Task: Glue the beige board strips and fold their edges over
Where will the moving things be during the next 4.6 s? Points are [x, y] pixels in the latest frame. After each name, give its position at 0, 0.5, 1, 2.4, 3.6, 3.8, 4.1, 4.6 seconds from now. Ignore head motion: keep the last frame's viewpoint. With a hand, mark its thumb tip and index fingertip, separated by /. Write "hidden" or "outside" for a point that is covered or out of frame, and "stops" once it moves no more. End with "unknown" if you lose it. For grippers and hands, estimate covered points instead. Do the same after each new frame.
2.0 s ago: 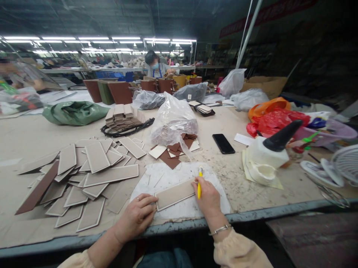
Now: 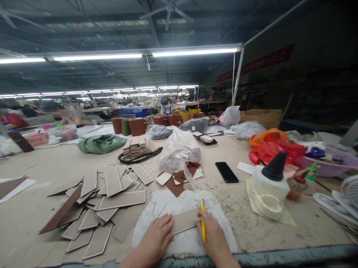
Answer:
yellow-handled glue brush: [203, 217] [211, 218] [220, 223] [241, 222] [224, 234] [220, 234] [215, 234] [213, 235]
beige board strip with pale edges: [183, 220] [175, 224] [187, 247] [114, 184] stops
left hand: [171, 240]/[176, 221] [175, 227]/[172, 231] [184, 239]/[185, 257] [167, 217]/[167, 220] [197, 229]/[201, 233] [192, 227]/[194, 232] [186, 229]/[191, 233] [179, 225]/[186, 229]
right hand: [200, 222]/[197, 216] [203, 216]/[204, 213] [207, 216]/[212, 221] [247, 212]/[251, 227] [234, 219]/[237, 234] [232, 221]/[234, 235] [227, 221]/[229, 236] [226, 222]/[227, 237]

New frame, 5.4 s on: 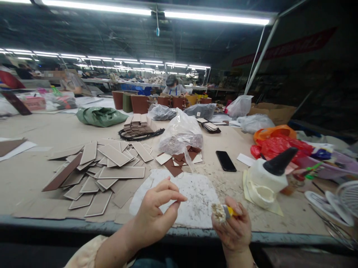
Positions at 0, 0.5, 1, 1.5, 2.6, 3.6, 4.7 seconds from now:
yellow-handled glue brush: [227, 212] [221, 213] [217, 214] [210, 214] [232, 215] [224, 223] [215, 220]
left hand: [178, 201]/[187, 204] [195, 205]/[203, 207] [192, 204]/[197, 208] [177, 195]/[183, 197] [137, 206]/[138, 209] [195, 229]/[206, 232] [188, 221]/[191, 230]
right hand: [236, 201]/[235, 215] [231, 204]/[233, 217] [228, 203]/[229, 215] [226, 205]/[229, 217] [240, 204]/[240, 218] [233, 207]/[237, 226] [225, 207]/[227, 223]

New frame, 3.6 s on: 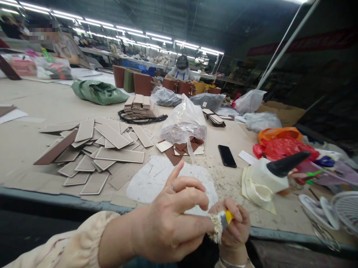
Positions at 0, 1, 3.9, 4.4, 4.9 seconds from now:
yellow-handled glue brush: [225, 219] [216, 214] [210, 192] [216, 195] [215, 195]
left hand: [201, 225]/[213, 230] [193, 216]/[195, 226] unknown
right hand: [237, 205]/[240, 223] [228, 203]/[229, 219] [226, 191]/[221, 197] [234, 194]/[226, 199] [230, 195]/[227, 201]

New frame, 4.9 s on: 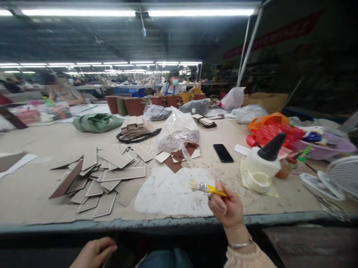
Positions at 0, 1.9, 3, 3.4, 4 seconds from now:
yellow-handled glue brush: [210, 189] [206, 187] [210, 182] [209, 183] [195, 187]
plain cream board strip: [163, 156] [163, 156] [163, 156] [161, 182] [183, 204]
right hand: [222, 186]/[221, 191] [215, 186]/[214, 193] [221, 181]/[218, 186] [220, 181]/[217, 186] [194, 187]/[191, 187]

